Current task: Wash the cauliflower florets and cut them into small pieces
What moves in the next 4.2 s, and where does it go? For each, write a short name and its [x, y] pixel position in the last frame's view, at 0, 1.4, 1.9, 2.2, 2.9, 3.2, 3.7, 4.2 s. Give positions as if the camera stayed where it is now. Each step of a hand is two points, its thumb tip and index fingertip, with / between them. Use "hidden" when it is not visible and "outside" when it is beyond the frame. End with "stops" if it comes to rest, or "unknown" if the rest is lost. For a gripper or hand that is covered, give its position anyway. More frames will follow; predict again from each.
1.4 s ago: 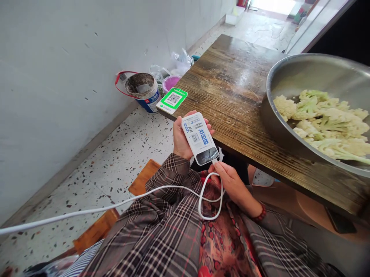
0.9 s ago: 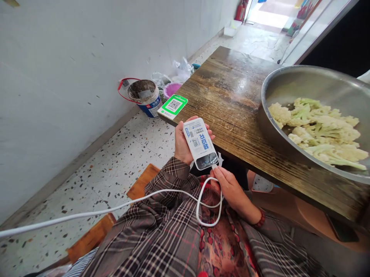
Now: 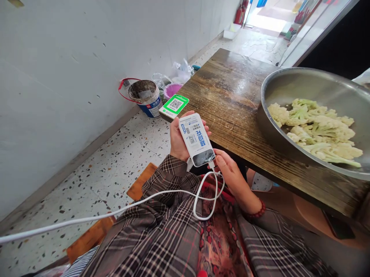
white power bank: [197, 139] [201, 139] [199, 140] [197, 140] [193, 139] [190, 139] [187, 137] [186, 135]
white charging cable: [172, 191] [171, 190] [171, 191] [170, 191] [169, 192] [164, 192] [158, 188] [154, 182]
left hand: [177, 116]/[195, 111] [180, 117]/[200, 111] [179, 117]/[198, 112] [176, 118]/[196, 114] [174, 118]/[192, 113] [171, 118]/[189, 113] [169, 116]/[188, 115] [167, 113]/[180, 116]
right hand: [216, 157]/[209, 153] [213, 167]/[215, 181] [213, 167]/[215, 182] [211, 166]/[212, 182] [217, 157]/[206, 158] [208, 149]/[199, 152] [199, 148]/[193, 149] [192, 147]/[188, 148]

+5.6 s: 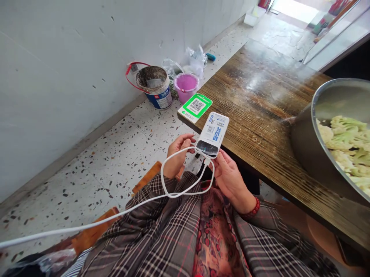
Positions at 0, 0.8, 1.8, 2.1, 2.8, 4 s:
white power bank: [212, 134] [211, 128] [211, 128] [211, 128] [211, 128] [211, 105]
white charging cable: [171, 195] [161, 179] [117, 141] [127, 164] [145, 176] [139, 136]
left hand: [191, 140]/[194, 137] [196, 193]/[203, 179] [102, 147]/[113, 146] [134, 156]/[139, 164] [188, 143]/[189, 132] [191, 122]/[190, 120]
right hand: [217, 152]/[213, 147] [213, 147]/[210, 141] [213, 147]/[210, 142] [211, 147]/[210, 141] [208, 148]/[207, 142] [240, 171]/[230, 161]

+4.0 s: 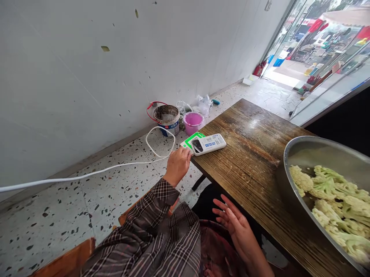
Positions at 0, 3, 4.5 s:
white charging cable: [148, 162] [168, 161] [168, 161]
left hand: [191, 155]/[190, 153] [280, 146]/[278, 145] [286, 153]/[281, 150]
right hand: [229, 208]/[222, 197] [288, 232]/[282, 226] [288, 220]/[277, 213]

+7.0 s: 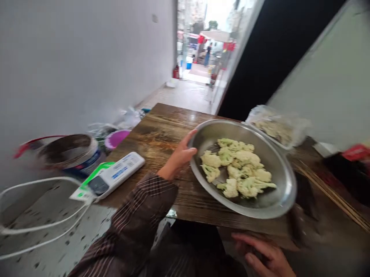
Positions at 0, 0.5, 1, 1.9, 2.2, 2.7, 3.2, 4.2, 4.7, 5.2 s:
black cleaver with wooden handle: [304, 202] [304, 202] [328, 193] outside [316, 126] [281, 131] [289, 136] [294, 129] [216, 166] [231, 159]
cauliflower floret: hidden hidden hidden [252, 170] [248, 155] [251, 162] [253, 162] [228, 138] [226, 136] [229, 140]
left hand: [198, 151]/[200, 131] [215, 136]/[215, 126] [251, 171]/[250, 165] [254, 164]/[256, 165] [248, 147]/[248, 143] [255, 157]/[253, 154] [258, 184]/[262, 154] [238, 137]/[234, 134] [233, 144]/[234, 141] [236, 139]/[236, 141]
right hand: [246, 253]/[236, 238] [292, 210]/[297, 197] unknown

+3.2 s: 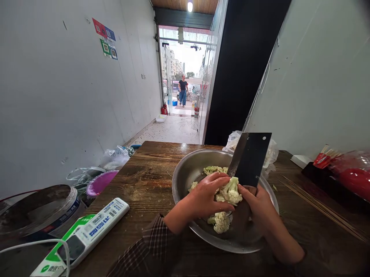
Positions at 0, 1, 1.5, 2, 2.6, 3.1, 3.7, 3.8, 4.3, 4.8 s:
black cleaver with wooden handle: [249, 164] [250, 158] [196, 202] [210, 192] [240, 157] [258, 154] [256, 154] [256, 154] [256, 157] [259, 162]
cauliflower floret: [229, 192] [204, 173] [204, 170] [207, 173] [211, 177] hidden hidden hidden hidden hidden
cauliflower floret: hidden hidden hidden hidden hidden [224, 174] [223, 172] [223, 168] [235, 172] [239, 174]
left hand: [236, 213]/[235, 182] [210, 171]/[209, 168] [209, 177]/[212, 173] [210, 173]/[213, 173] [217, 181]/[216, 175] [215, 180]/[218, 178] [227, 168]/[226, 166] [228, 164]/[226, 162] [240, 170]/[235, 166] [242, 181]/[238, 155]
right hand: [238, 183]/[238, 182] [240, 187]/[236, 184] [242, 212]/[225, 189] [246, 208]/[230, 185] [245, 188]/[244, 197] [251, 184]/[252, 193] [250, 183]/[251, 191] [251, 183]/[251, 192] [248, 180]/[245, 182] [248, 179]/[246, 179]

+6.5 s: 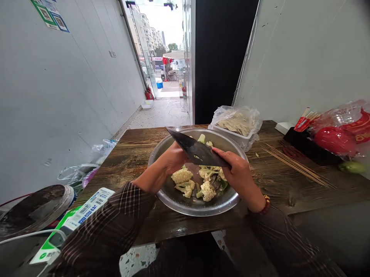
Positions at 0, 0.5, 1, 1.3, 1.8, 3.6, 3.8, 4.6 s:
black cleaver with wooden handle: [198, 151] [235, 124] [270, 127] [269, 128] [267, 129] [195, 176] [194, 168] [247, 118]
cauliflower floret: hidden [211, 159] [211, 159] [216, 157] [205, 149] [188, 153] [190, 153] [198, 165]
right hand: [223, 162]/[212, 149] [227, 157]/[225, 165] [242, 158]/[237, 166] [240, 158]/[233, 166] [240, 159]/[233, 167] [227, 179]/[209, 160] [226, 177]/[209, 159] [220, 155]/[217, 153]

